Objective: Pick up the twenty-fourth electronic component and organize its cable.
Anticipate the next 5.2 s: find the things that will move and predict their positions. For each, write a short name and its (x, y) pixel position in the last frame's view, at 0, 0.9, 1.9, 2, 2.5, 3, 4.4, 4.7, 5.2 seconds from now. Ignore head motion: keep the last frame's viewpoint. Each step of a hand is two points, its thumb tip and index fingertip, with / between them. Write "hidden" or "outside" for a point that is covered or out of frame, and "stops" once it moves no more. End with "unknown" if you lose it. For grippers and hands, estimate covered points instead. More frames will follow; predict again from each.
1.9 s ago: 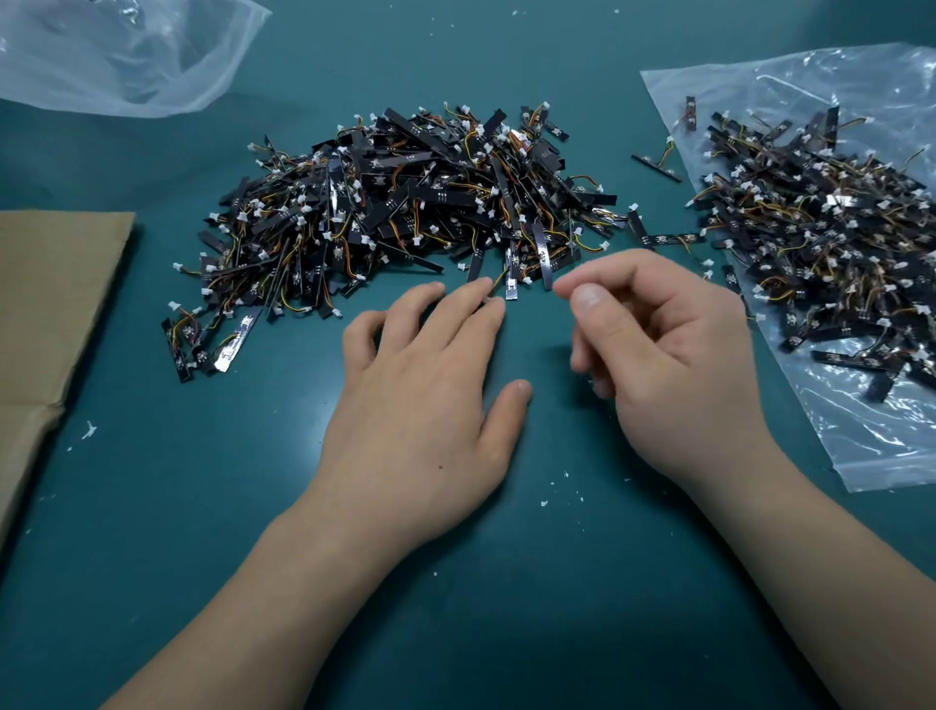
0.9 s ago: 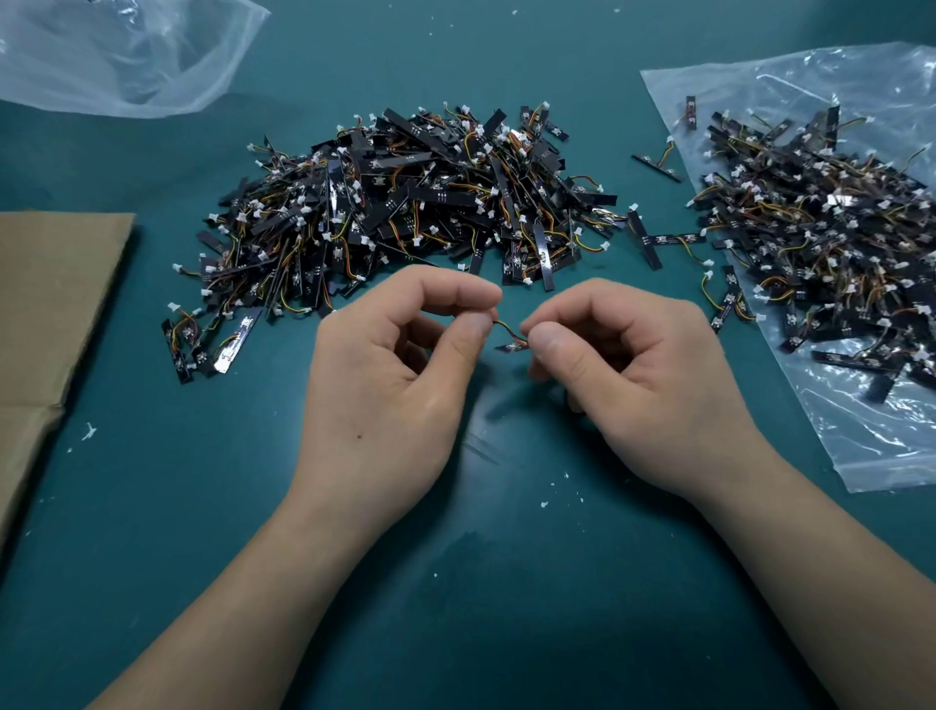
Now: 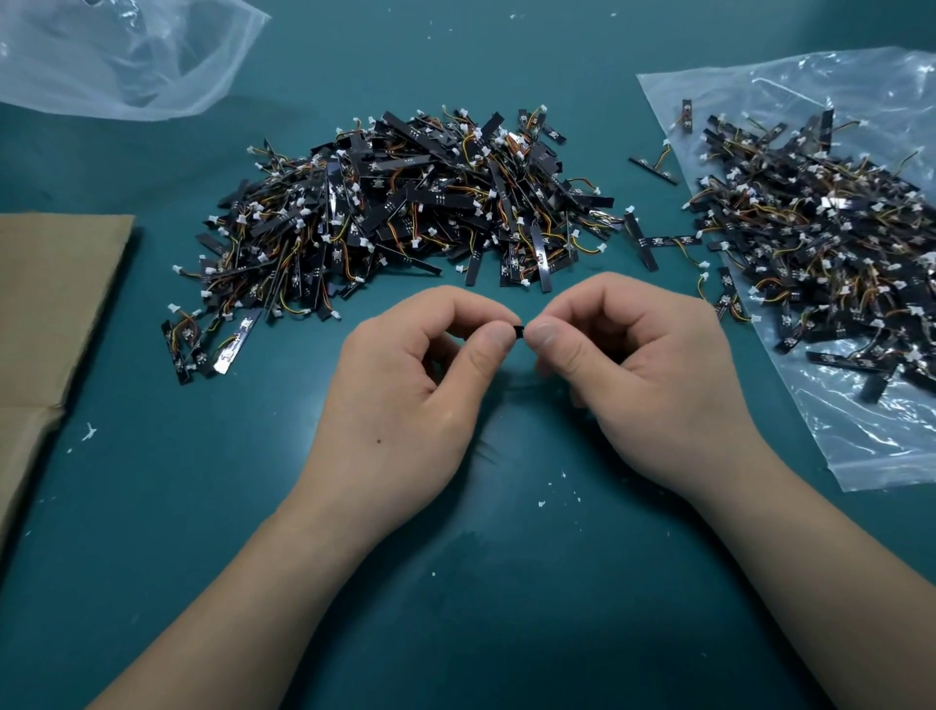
black circuit strip with cable: (519, 331) (526, 359) (525, 352) (523, 357) (522, 354) (522, 348) (529, 348) stops
left hand: (503, 327)/(522, 334) (503, 353)/(524, 374) (512, 332)/(514, 363) (512, 333)/(512, 368) (508, 329)/(506, 362) (507, 325)/(506, 356) (514, 326)/(506, 351) (517, 334)/(503, 351) (522, 345)/(512, 360)
right hand: (534, 317)/(542, 336) (543, 329)/(554, 358) (535, 327)/(549, 361) (533, 328)/(546, 364) (533, 328)/(543, 367) (533, 323)/(542, 369) (547, 329)/(549, 379) (553, 330)/(559, 383) (552, 336)/(561, 385)

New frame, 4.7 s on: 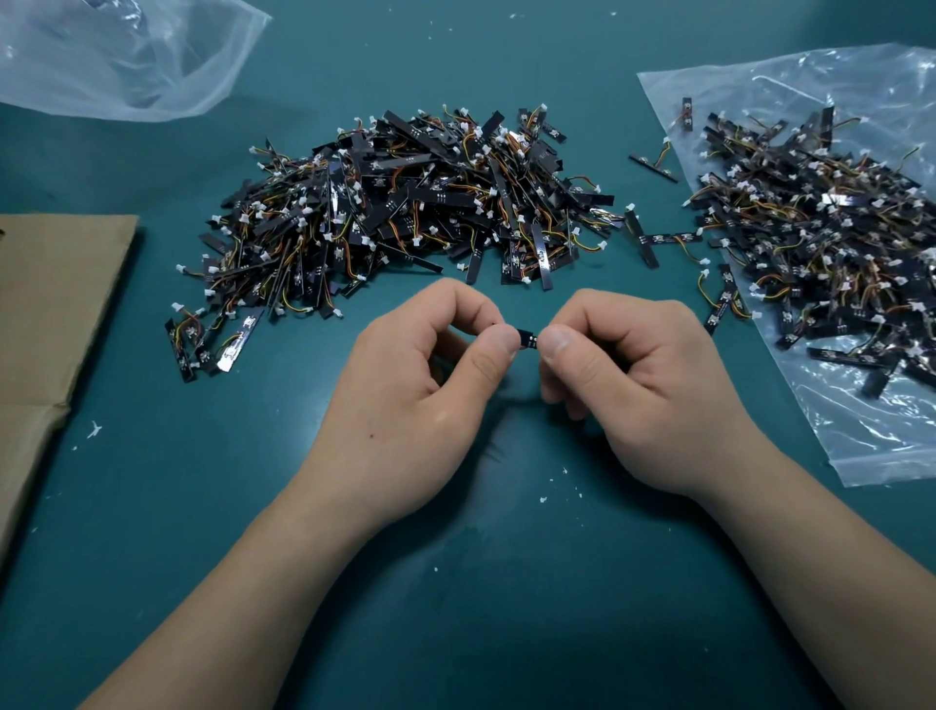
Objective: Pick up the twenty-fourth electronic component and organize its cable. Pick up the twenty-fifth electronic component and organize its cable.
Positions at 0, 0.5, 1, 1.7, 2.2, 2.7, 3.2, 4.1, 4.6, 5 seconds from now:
black circuit strip with cable: hidden hidden hidden hidden hidden hidden hidden (505, 307) (523, 333) (519, 331)
left hand: (516, 327)/(502, 345) (521, 338)/(512, 354) (521, 352)/(506, 367) (445, 333)/(411, 280) (414, 307)/(358, 234) (440, 326)/(427, 275) (446, 316)/(469, 292) (480, 316)/(502, 305) (509, 332)/(523, 309) (488, 309)/(503, 335)
right hand: (552, 324)/(559, 377) (552, 330)/(560, 379) (540, 341)/(548, 385) (671, 243)/(756, 164) (586, 287)/(601, 206) (579, 294)/(562, 259) (573, 305)/(550, 281) (539, 325)/(523, 308) (543, 314)/(539, 337) (548, 309)/(545, 331)

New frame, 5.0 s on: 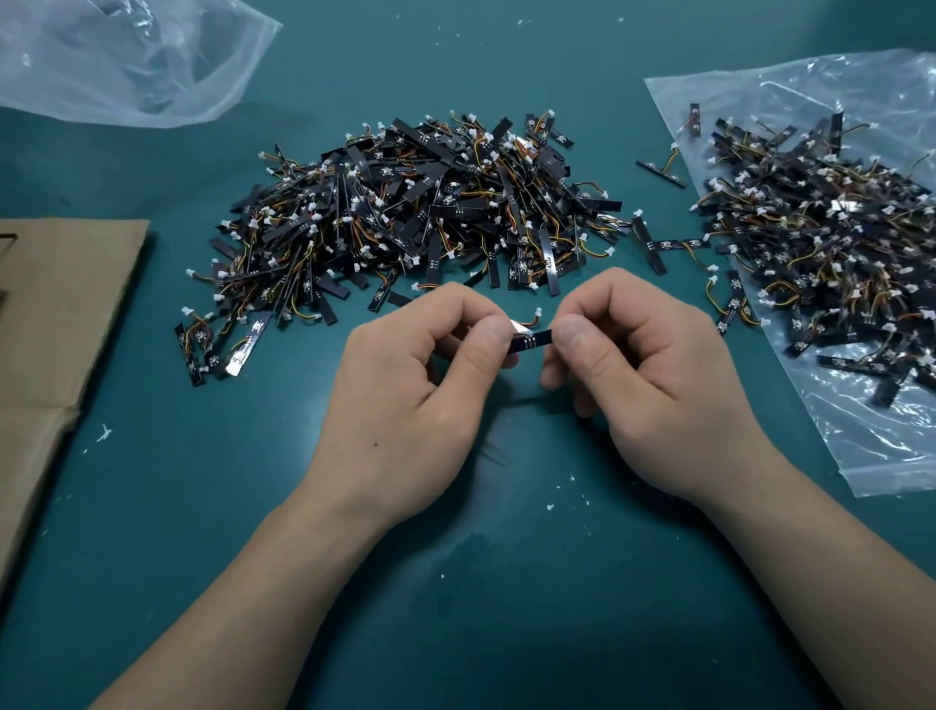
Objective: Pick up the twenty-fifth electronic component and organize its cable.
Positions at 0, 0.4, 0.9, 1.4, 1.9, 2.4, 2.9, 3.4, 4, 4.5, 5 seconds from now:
black circuit strip with cable: (531, 341) (517, 363) (525, 341) (534, 335) (528, 334) (532, 337) (529, 338) (534, 336) (529, 341) stops
left hand: (500, 319)/(515, 345) (498, 340)/(509, 374) (497, 337)/(529, 329) (517, 333)/(526, 341) (506, 323)/(510, 344) (511, 323)/(510, 348) (509, 325)/(508, 349) (514, 326)/(512, 349) (513, 326)/(512, 356) stops
right hand: (560, 319)/(557, 341) (540, 340)/(539, 353) (554, 314)/(558, 333) (552, 311)/(557, 329) (545, 325)/(548, 339) (546, 325)/(550, 344) (544, 327)/(551, 346) (550, 326)/(557, 346) (544, 329)/(549, 346) (549, 330)/(552, 354) (544, 327)/(549, 354)

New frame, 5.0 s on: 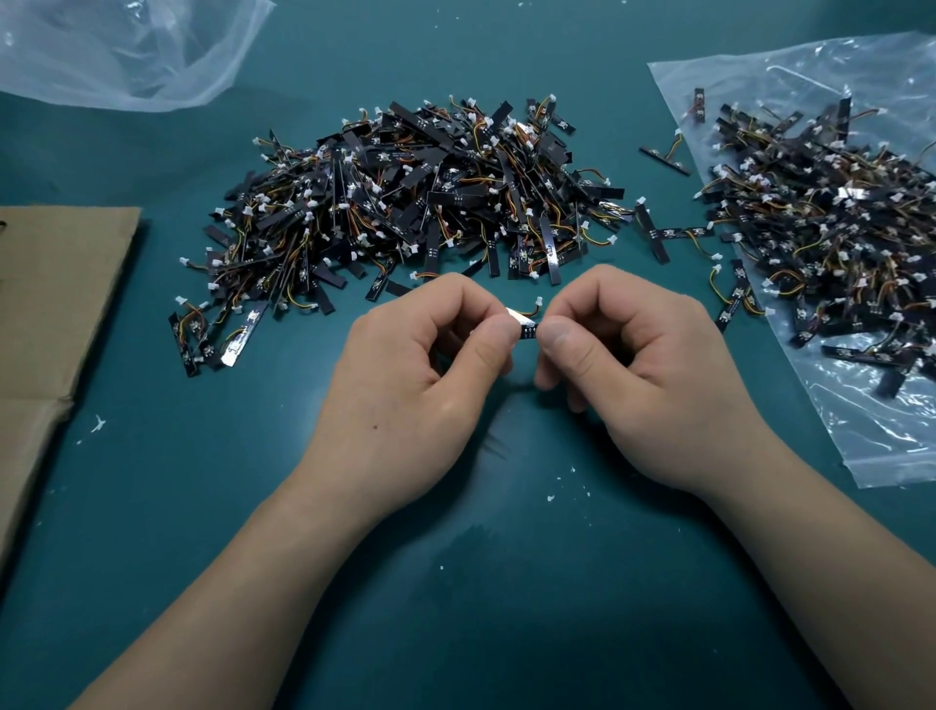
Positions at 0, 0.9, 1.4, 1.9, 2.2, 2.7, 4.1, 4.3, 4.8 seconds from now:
black circuit strip with cable: (528, 331) (534, 335) (529, 325) (530, 329) (812, 136) hidden hidden hidden hidden
black circuit strip with cable: (516, 315) (516, 315) (516, 315) (516, 315) (516, 315) hidden (535, 333) (537, 330) (520, 323)
left hand: (513, 317)/(509, 347) (518, 331)/(516, 350) (511, 315)/(506, 336) (508, 315)/(511, 332) (515, 328)/(521, 302) (497, 355)/(531, 348) (525, 345)/(532, 378) (516, 341)/(519, 384) (498, 336)/(454, 393)
right hand: (544, 315)/(549, 343) (548, 320)/(556, 349) (541, 318)/(547, 341) (540, 322)/(552, 364) (687, 239)/(653, 187) (559, 313)/(536, 309) (560, 306)/(562, 355) (549, 323)/(558, 357) (532, 314)/(563, 340)

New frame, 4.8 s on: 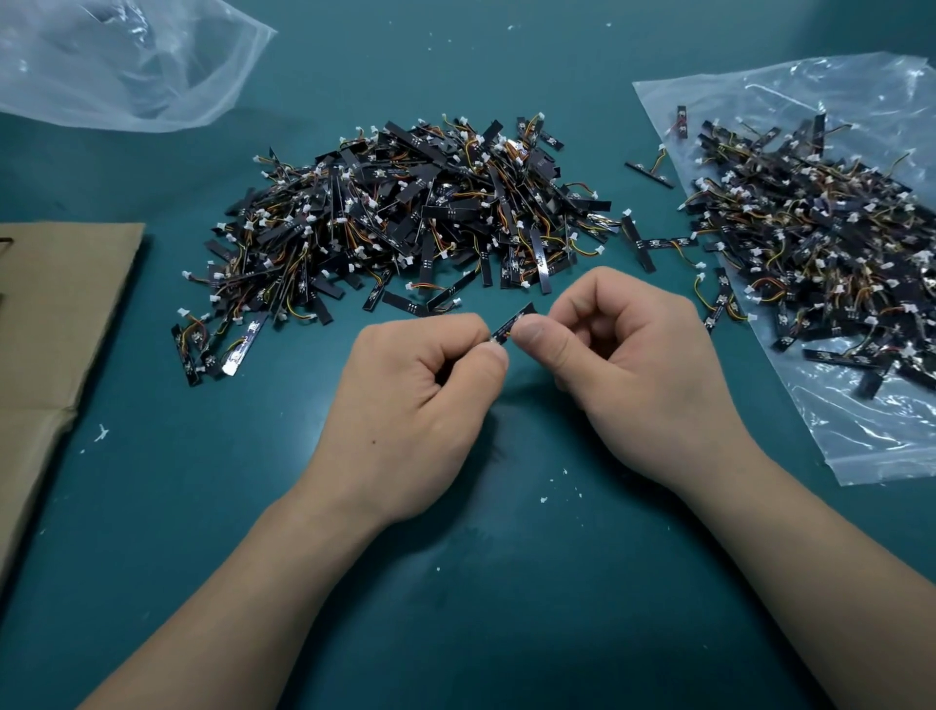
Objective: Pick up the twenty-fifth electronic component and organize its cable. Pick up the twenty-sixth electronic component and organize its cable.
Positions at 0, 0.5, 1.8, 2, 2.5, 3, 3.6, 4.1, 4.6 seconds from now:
black circuit strip with cable: (507, 328) (518, 348) (528, 348) (522, 346) (527, 353) (522, 359) (518, 359) (528, 360) hidden
black circuit strip with cable: (452, 288) (452, 288) (452, 288) (452, 288) (452, 288) (452, 288) (452, 288) (452, 288) (471, 303)
left hand: (487, 341)/(446, 396) (505, 335)/(462, 399) (504, 338)/(471, 402) (500, 343)/(471, 400) (496, 355)/(475, 406) (501, 355)/(476, 407) (489, 357)/(467, 409) (492, 349)/(473, 403) (477, 344)/(507, 326)
right hand: (519, 320)/(550, 345) (529, 336)/(536, 378) (541, 344)/(546, 378) (535, 344)/(540, 375) (544, 346)/(552, 381) (542, 346)/(546, 387) (535, 349)/(541, 387) (553, 353)/(570, 400) (603, 279)/(590, 230)

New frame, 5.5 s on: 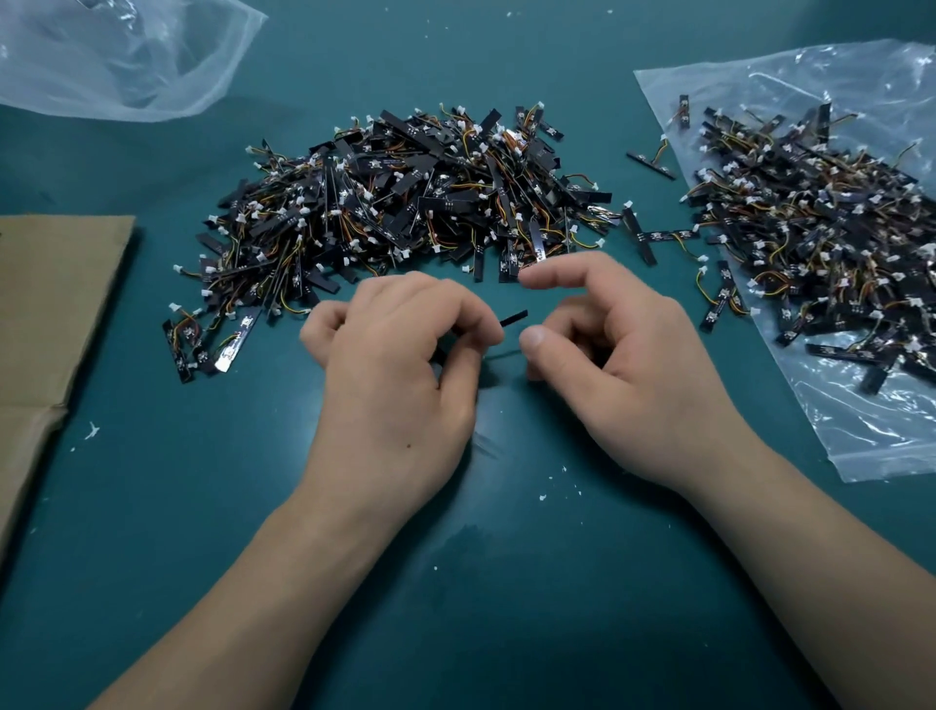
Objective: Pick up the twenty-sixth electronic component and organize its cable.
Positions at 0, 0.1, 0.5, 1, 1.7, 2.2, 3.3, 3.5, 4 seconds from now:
black circuit strip with cable: (500, 324) (509, 323) (515, 317) (520, 322) (518, 333) (523, 337) (552, 381) (546, 370) (550, 388)
left hand: (465, 340)/(491, 338) (468, 339)/(492, 341) (496, 324)/(508, 312) (503, 323)/(502, 335) (511, 325)/(515, 341) (511, 338)/(520, 344) (535, 376)/(543, 376) (527, 364)/(528, 363) (534, 383)/(527, 380)
right hand: (532, 332)/(521, 291) (531, 327)/(520, 286) (544, 312)/(530, 316) (542, 315)/(530, 322) (536, 322)/(534, 337) (536, 328)/(535, 346) (565, 387)/(568, 378) (551, 376)/(571, 382) (560, 401)/(568, 393)

